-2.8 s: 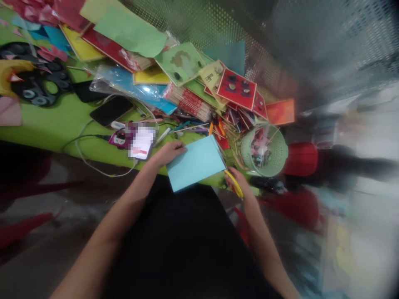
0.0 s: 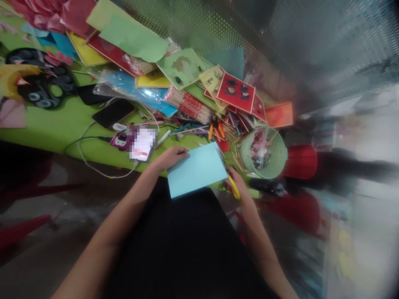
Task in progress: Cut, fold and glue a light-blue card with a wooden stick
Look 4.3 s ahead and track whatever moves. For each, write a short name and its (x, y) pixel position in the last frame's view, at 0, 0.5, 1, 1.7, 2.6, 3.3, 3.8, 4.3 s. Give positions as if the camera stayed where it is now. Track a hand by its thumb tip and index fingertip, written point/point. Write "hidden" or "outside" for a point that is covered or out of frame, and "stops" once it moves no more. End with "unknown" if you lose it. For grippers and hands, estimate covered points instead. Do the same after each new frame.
light-blue card: (196, 170) (197, 172) (199, 173) (188, 166) (188, 159) (187, 163) stops
yellow-handled scissors: (229, 178) (229, 177) (230, 170) (231, 162) (224, 138) stops
narrow light-blue card strip: hidden hidden hidden (214, 161) (214, 161) (216, 159) (217, 148) hidden
left hand: (189, 155)/(188, 158) (190, 157)/(188, 160) (193, 158)/(190, 161) (181, 152)/(181, 153) (181, 168)/(185, 159) (178, 174)/(182, 164) stops

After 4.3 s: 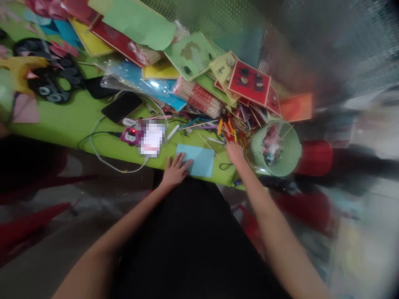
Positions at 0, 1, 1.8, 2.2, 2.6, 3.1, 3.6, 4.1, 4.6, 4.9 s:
thin wooden stick: (209, 145) (209, 145) (209, 145) (210, 144) (205, 145) (202, 150) stops
left hand: (186, 170)/(191, 160) (189, 171)/(193, 161) (191, 169)/(194, 160) (190, 166)/(193, 155) (188, 163)/(191, 153) (188, 162)/(190, 153) (187, 161)/(188, 149) stops
right hand: (230, 147)/(227, 147) (232, 198)/(232, 198) (222, 159)/(221, 156) (223, 155)/(222, 155) (221, 156)/(218, 154) (218, 158)/(215, 157) stops

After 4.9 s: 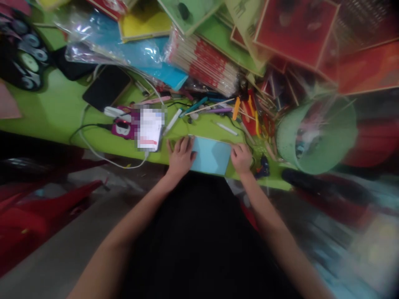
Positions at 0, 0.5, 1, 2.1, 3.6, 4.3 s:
thin wooden stick: (213, 140) (211, 140) (212, 132) stops
right hand: (233, 148)/(229, 147) (230, 147)/(229, 147) (231, 140)/(230, 143) (225, 161)/(225, 158) (225, 160)/(226, 156) unknown

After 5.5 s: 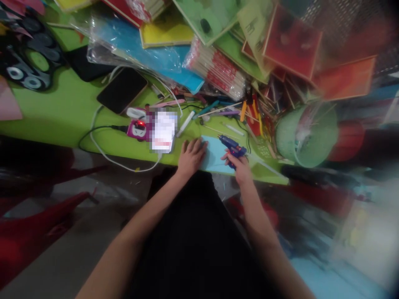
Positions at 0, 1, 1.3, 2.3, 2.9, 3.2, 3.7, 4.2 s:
dark blue hot glue gun: (233, 147) (219, 146) stops
right hand: (228, 155)/(226, 153) (214, 150)/(220, 162) (213, 149)/(218, 158) stops

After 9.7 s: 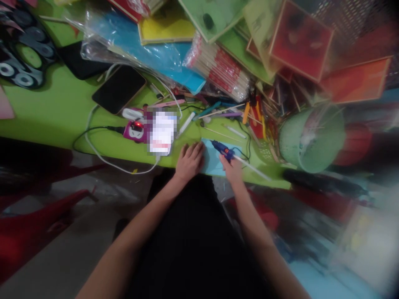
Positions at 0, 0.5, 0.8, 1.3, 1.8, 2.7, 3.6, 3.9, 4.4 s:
dark blue hot glue gun: (224, 151) (227, 152) (231, 153) stops
right hand: (220, 154)/(220, 161) (223, 155)/(224, 162) (226, 156)/(227, 163) (227, 156)/(227, 162) (226, 156)/(226, 163) (228, 158)/(230, 164) stops

